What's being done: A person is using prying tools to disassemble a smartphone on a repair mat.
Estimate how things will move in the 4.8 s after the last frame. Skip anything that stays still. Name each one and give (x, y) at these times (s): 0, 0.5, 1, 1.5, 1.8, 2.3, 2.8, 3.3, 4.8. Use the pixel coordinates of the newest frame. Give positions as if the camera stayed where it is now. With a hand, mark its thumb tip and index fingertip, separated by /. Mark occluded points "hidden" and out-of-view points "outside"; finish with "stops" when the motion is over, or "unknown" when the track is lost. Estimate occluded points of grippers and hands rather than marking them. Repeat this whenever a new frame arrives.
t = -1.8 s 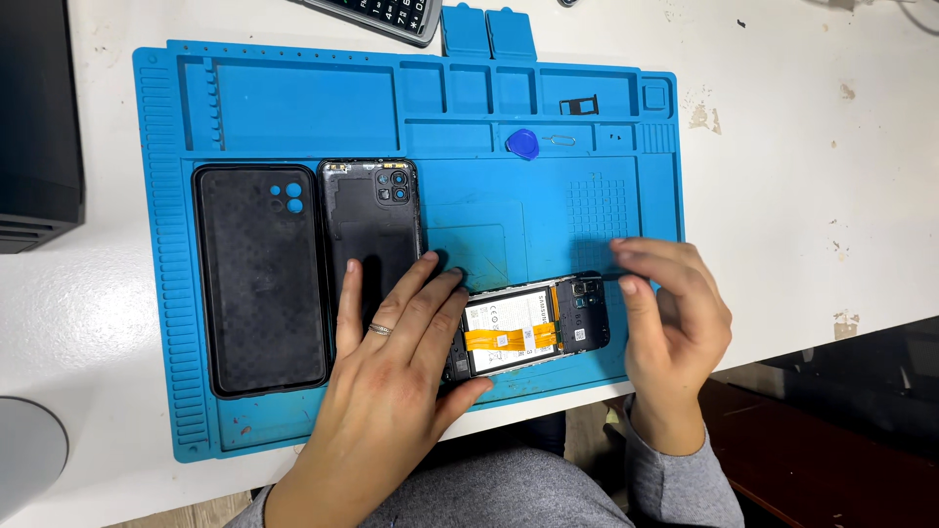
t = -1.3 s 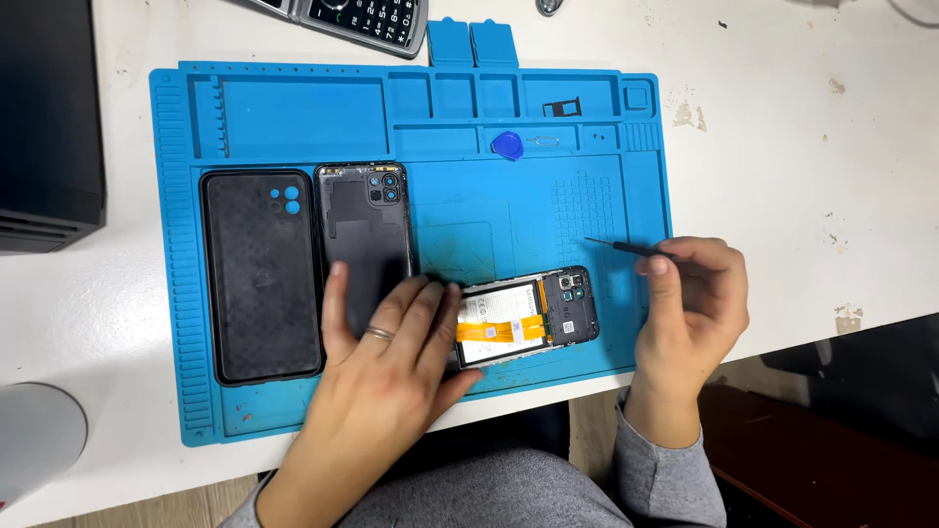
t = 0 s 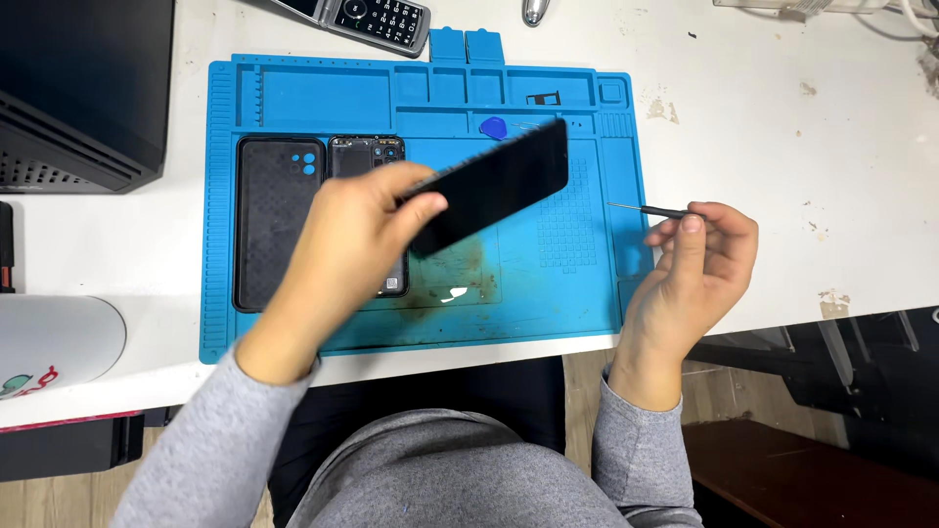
smartphone with exposed battery: (481, 188) (510, 276) (497, 272) (498, 261) (496, 261) stops
small black screwdriver: (659, 211) (636, 213) (609, 214) (595, 225) (580, 225) (579, 223) (570, 221) (558, 221) (551, 218)
left hand: (433, 206)/(439, 197) (454, 302)/(472, 295) (456, 321)/(467, 279) (458, 303)/(467, 252) (457, 299)/(464, 245) stops
right hand: (693, 210)/(698, 210) (676, 214)/(683, 212) (636, 216)/(640, 215) (614, 219)/(618, 216) (593, 222)/(597, 217) (587, 220)/(591, 215) (579, 217)/(575, 217) (564, 218)/(560, 212) (559, 218)/(563, 218)

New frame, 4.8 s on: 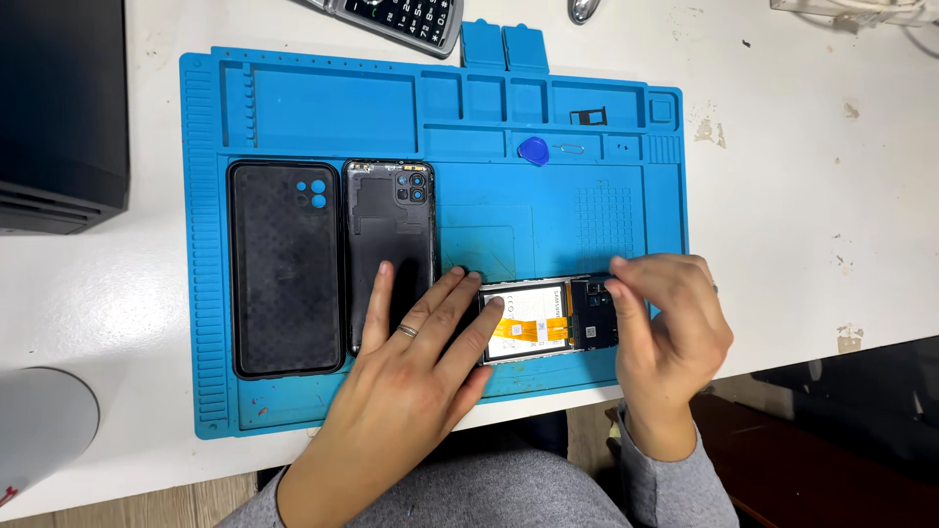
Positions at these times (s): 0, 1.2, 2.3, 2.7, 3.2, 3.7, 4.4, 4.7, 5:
right hand: (614, 280)/(616, 277) (620, 286)/(621, 266) (621, 279)/(614, 259) (607, 274)/(627, 276) (598, 283)/(611, 286) (611, 280)/(589, 285) (587, 275)/(608, 249) (618, 266)/(633, 275) (590, 287)/(597, 284)

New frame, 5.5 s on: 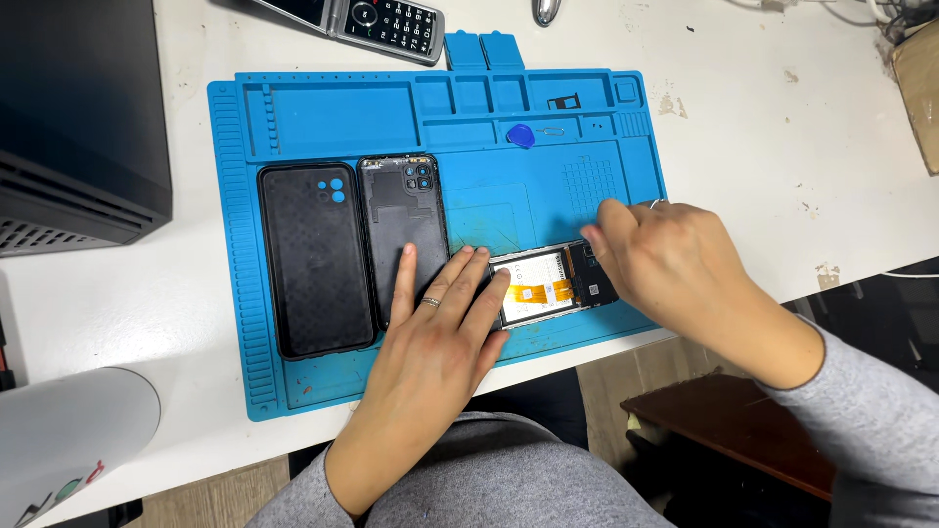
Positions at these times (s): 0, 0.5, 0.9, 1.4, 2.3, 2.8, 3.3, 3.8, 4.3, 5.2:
smartphone with exposed battery: (538, 285) (542, 278) (543, 278) (548, 277) (552, 278) (551, 281) (541, 265) (562, 267) (565, 273) (565, 265)
small black screwdriver: hidden hidden hidden (639, 223) (667, 225) (663, 227) (621, 260) (583, 349) (673, 264) (585, 282)
left hand: (507, 325)/(506, 275) (507, 323)/(506, 273) (510, 322)/(509, 273) (510, 322)/(510, 270) (511, 320)/(517, 258) (506, 319)/(516, 263) (474, 238)/(499, 201) (519, 258)/(578, 203) (517, 333)/(525, 231) (515, 316)/(522, 230)
right hand: (590, 227)/(630, 242) (604, 230)/(636, 249) (643, 216)/(632, 255) (640, 229)/(643, 225) (682, 223)/(673, 227) (666, 227)/(669, 225) (634, 258)/(628, 264) (582, 353)/(585, 352) (671, 263)/(683, 262) (597, 275)/(577, 279)

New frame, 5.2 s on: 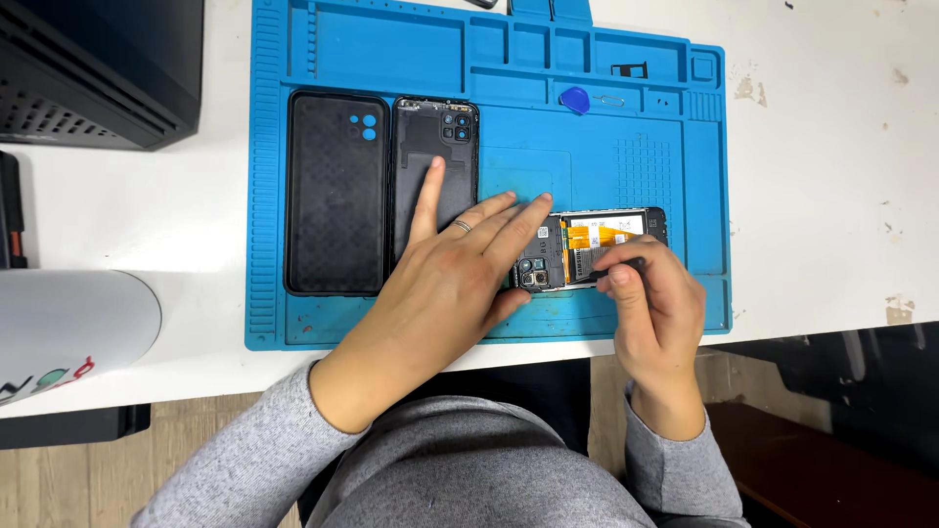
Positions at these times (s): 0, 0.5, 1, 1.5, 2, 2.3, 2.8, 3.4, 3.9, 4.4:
small black screwdriver: (607, 271) (603, 271) (597, 273) (597, 273) (591, 273) (590, 273) (593, 276) (587, 295) hidden hidden
left hand: (525, 296)/(546, 202) (524, 292)/(546, 204) (525, 289)/(541, 205) (524, 290)/(543, 207) (527, 292)/(543, 208) (528, 295)/(545, 210) (604, 282)/(623, 264) (618, 279)/(613, 280) (626, 279)/(605, 269) (610, 274)/(631, 262)
right hand: (622, 265)/(600, 268) (620, 262)/(597, 266) (610, 267)/(592, 268) (602, 271)/(585, 272) (588, 275)/(577, 273) (585, 274)/(575, 274) (587, 273)/(591, 288) (590, 276)/(580, 283) (581, 268)/(594, 274) (584, 263)/(591, 278)

